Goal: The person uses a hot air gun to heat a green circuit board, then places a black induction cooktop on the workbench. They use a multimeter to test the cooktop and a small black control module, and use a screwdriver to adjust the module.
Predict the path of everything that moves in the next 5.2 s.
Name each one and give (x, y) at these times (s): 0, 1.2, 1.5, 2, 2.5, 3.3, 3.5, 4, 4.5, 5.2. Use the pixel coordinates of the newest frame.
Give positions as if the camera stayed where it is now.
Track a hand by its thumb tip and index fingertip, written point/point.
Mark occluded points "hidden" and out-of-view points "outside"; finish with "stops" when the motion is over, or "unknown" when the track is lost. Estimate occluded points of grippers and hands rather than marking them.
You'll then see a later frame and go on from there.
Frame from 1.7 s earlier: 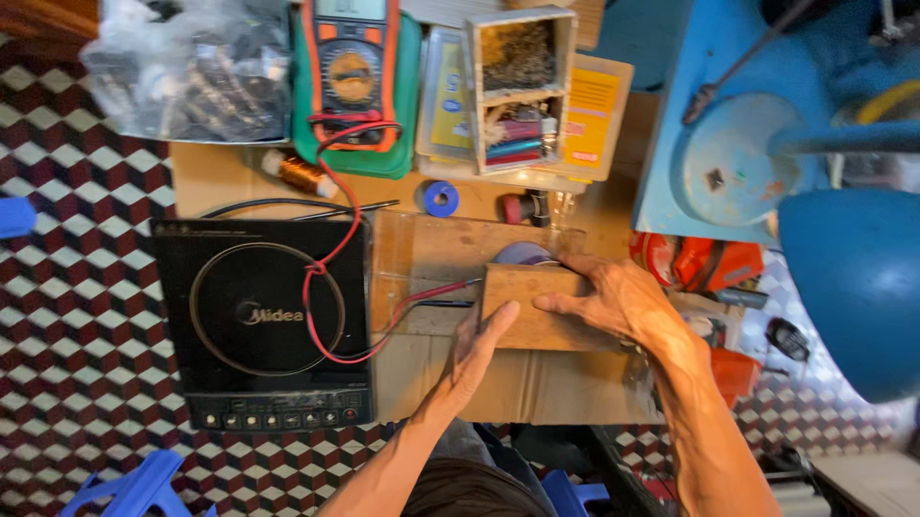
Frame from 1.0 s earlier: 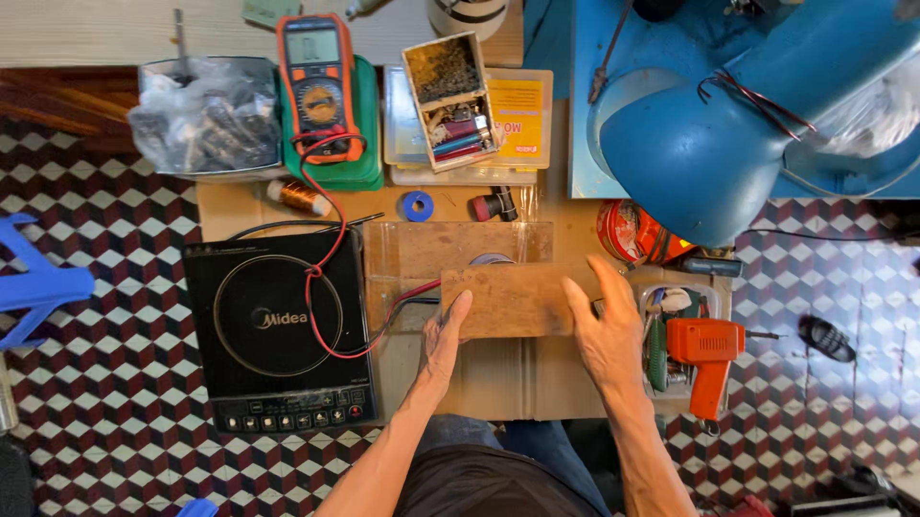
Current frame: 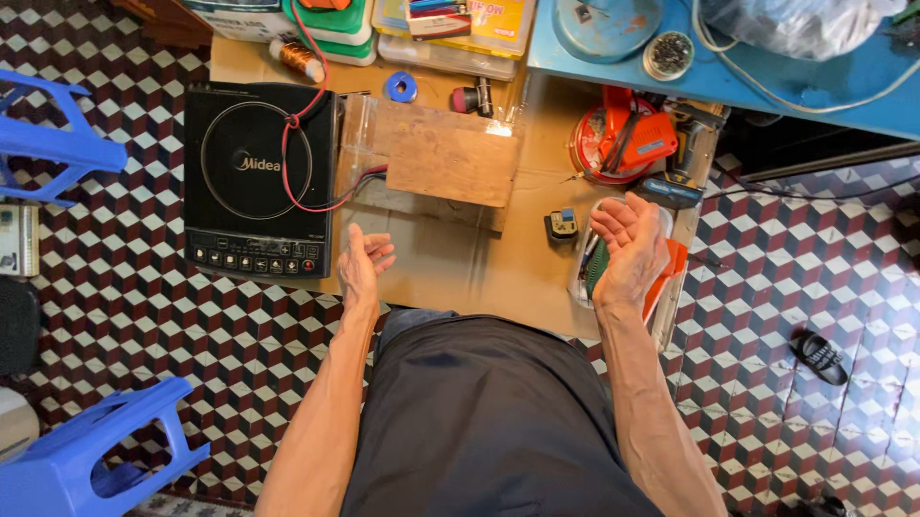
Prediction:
black control module with dial: (561, 224) (499, 220) (459, 187) (371, 147) (488, 118) (502, 138) (501, 136) (496, 127) (480, 134) (464, 131)
blue-handled screwdriver: hidden hidden hidden hidden hidden hidden hidden hidden outside (535, 126)
small black knob: (568, 215) (491, 219) (443, 193) (365, 149) (488, 121) (504, 140) (503, 136) (494, 130) (481, 134) hidden
left hand: (355, 227)/(384, 236) (478, 208)/(490, 193) (448, 177)/(466, 173) (351, 134)/(374, 137) (475, 95)/(495, 104) (488, 108)/(507, 128) (489, 105)/(506, 129) (483, 98)/(503, 113) (469, 109)/(490, 128) (470, 135)/(468, 106)
right hand: (656, 211)/(629, 197) (524, 213)/(508, 197) (479, 170)/(484, 158) (379, 9)/outside outside outside outside outside outside (574, 132)/(584, 121)

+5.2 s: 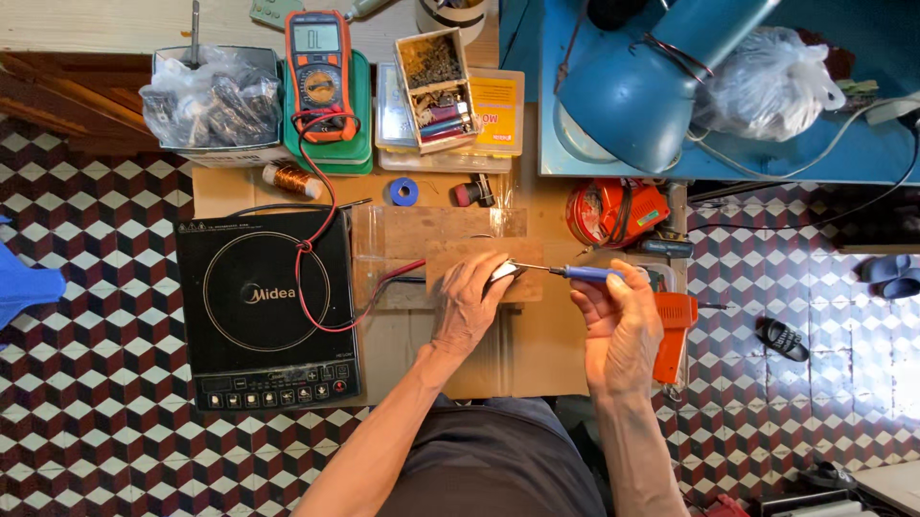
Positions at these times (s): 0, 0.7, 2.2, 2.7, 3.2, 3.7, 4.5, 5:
black control module with dial: (500, 274) (504, 266) (499, 249) (475, 220) (455, 255) (471, 259) (450, 266) (433, 274)
blue-handled screwdriver: (575, 271) (614, 268) hidden hidden hidden hidden (521, 249) (505, 206)
small black knob: hidden hidden hidden hidden (549, 258) (544, 263) (493, 233) (479, 199)
left hand: (507, 277)/(501, 253) (498, 283)/(482, 251) (475, 249)/(473, 234) (473, 201)/(458, 199) (433, 228)/(451, 231) (448, 237)/(470, 240) (429, 247)/(448, 248) (406, 259)/(427, 257)
right hand: (616, 279)/(616, 263) (657, 280)/(643, 279) (501, 253)/(500, 267) (486, 227)/(484, 251) (551, 271)/(540, 253) (544, 276)/(539, 254) (495, 246)/(489, 238) (478, 206)/(481, 203)

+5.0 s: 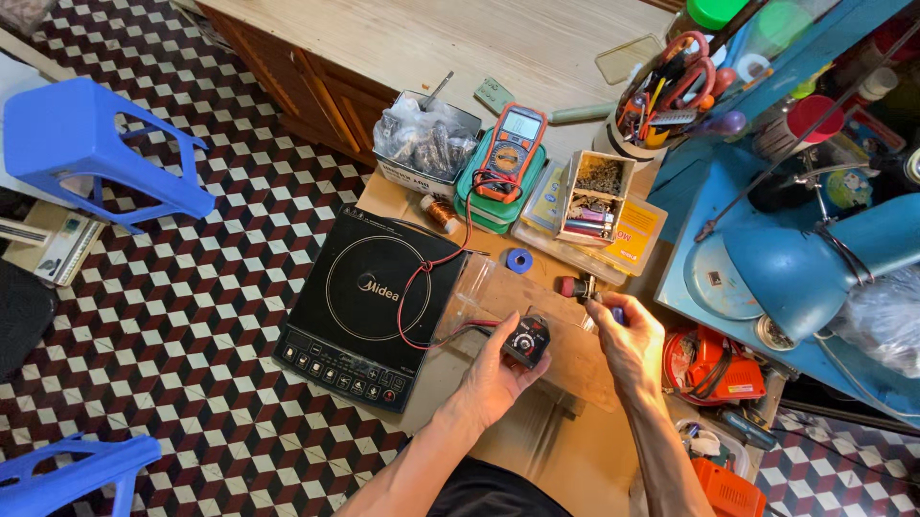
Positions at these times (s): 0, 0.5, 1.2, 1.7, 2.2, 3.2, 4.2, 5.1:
black control module with dial: (526, 342) (512, 321) (633, 347) (657, 343) (654, 341) (645, 344) (635, 342) (609, 336)
blue-handled screwdriver: (617, 313) (654, 361) (722, 448) (744, 403) (732, 420) (718, 424) (735, 393) (718, 389)
small black knob: (595, 297) (612, 216) hidden hidden hidden hidden hidden hidden
left hand: (511, 317)/(526, 325) (492, 299)/(514, 308) (623, 317)/(641, 331) (646, 315)/(659, 328) (647, 317)/(651, 324) (630, 315)/(648, 328) (615, 314)/(643, 326) (605, 324)/(609, 332)
right hand: (592, 303)/(594, 301) (593, 208)/(608, 193) (766, 452)/(762, 439) (754, 412)/(778, 402) (763, 413)/(766, 395) (766, 400)/(752, 385) (768, 400)/(765, 392) (751, 392)/(744, 387)

